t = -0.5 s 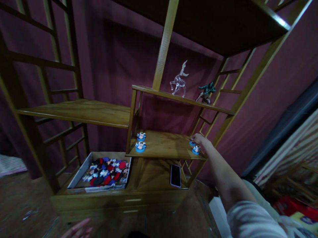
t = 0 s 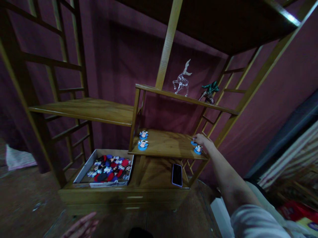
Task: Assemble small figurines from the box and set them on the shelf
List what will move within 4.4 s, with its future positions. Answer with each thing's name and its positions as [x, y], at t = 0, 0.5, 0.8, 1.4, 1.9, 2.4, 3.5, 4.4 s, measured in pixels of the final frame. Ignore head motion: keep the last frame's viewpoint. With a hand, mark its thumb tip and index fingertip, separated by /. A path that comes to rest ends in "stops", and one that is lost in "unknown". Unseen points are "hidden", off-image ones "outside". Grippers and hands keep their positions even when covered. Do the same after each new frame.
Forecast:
round purple base: hidden hidden hidden hidden hidden hidden [102, 158] [81, 177]
right hand: [194, 141]/[193, 141] [194, 140]/[193, 139] [197, 133]/[195, 132] [129, 194]/[126, 194] [115, 174]/[110, 174] [106, 163]/[104, 161] [104, 159]/[102, 159] [105, 173]/[106, 170]

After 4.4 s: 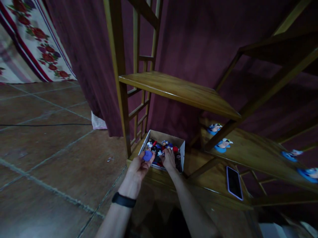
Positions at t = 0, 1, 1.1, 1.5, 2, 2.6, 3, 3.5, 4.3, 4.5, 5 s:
round purple base: [148, 156] [162, 163] [162, 163] [163, 161] [164, 161] [162, 158] [161, 160] [158, 161] [157, 166] [157, 166] [160, 162]
white and purple cartoon figure: [161, 153] [167, 160] [167, 159] [168, 158] [169, 158] [168, 158] [166, 158] [163, 160] [161, 162] [159, 162] [160, 156]
left hand: [145, 153]/[146, 150] [160, 161]/[162, 158] [161, 160]/[161, 159] [162, 158]/[162, 161] [164, 158]/[163, 159] [164, 162]/[161, 160] [163, 162]/[160, 161] [159, 163]/[158, 161] [158, 163]/[156, 163] [157, 159]/[155, 162] [158, 159]/[156, 157]
right hand: [162, 156]/[162, 152] [167, 161]/[166, 153] [168, 161]/[167, 153] [169, 161]/[167, 153] [170, 161]/[168, 154] [167, 161]/[167, 154] [166, 161]/[165, 154] [163, 162]/[161, 156] [162, 164]/[158, 158] [161, 163]/[157, 155] [163, 160]/[163, 158]

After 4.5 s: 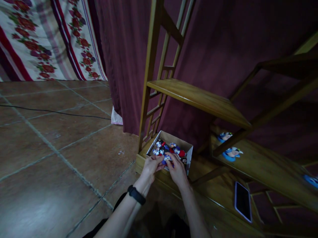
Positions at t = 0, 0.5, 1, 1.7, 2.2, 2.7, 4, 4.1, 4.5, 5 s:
round purple base: [165, 162] [168, 159] [169, 160] [169, 160] [169, 159] [170, 158] [171, 161] [171, 161] [170, 159] [169, 159]
white and purple cartoon figure: [167, 159] [168, 154] [170, 155] [171, 155] [172, 156] [172, 153] [172, 156] [172, 155] [171, 155] [170, 154]
left hand: [165, 156]/[164, 158] [166, 156]/[165, 154] stops
right hand: [169, 160]/[166, 153] [171, 158]/[171, 157] [172, 157]/[171, 156] [171, 159]/[171, 154] [171, 159]/[169, 154] [174, 156]/[172, 153] [175, 158]/[175, 157] [176, 157]/[175, 157] [173, 158]/[173, 156] [172, 157]/[172, 156]

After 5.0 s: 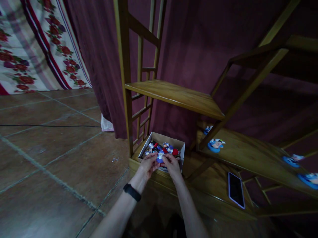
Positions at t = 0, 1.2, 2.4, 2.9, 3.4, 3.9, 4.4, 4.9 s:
round purple base: [160, 160] [159, 230] [162, 229] [160, 227] [161, 227] stops
white and purple cartoon figure: [160, 155] [160, 218] [163, 217] [161, 215] [162, 214] [162, 217] stops
left hand: [158, 156]/[157, 155] [158, 223]/[157, 218] [157, 220]/[158, 214] [157, 221]/[156, 218] [157, 219]/[156, 217] [158, 220]/[159, 215] [159, 221]/[158, 214] [161, 225]/[159, 213]
right hand: [163, 158]/[163, 157] [165, 229]/[166, 226] [168, 231]/[169, 225] [167, 227]/[167, 222] [166, 226]/[166, 217] [164, 225]/[165, 219] [165, 224]/[165, 218] [166, 225]/[165, 216]

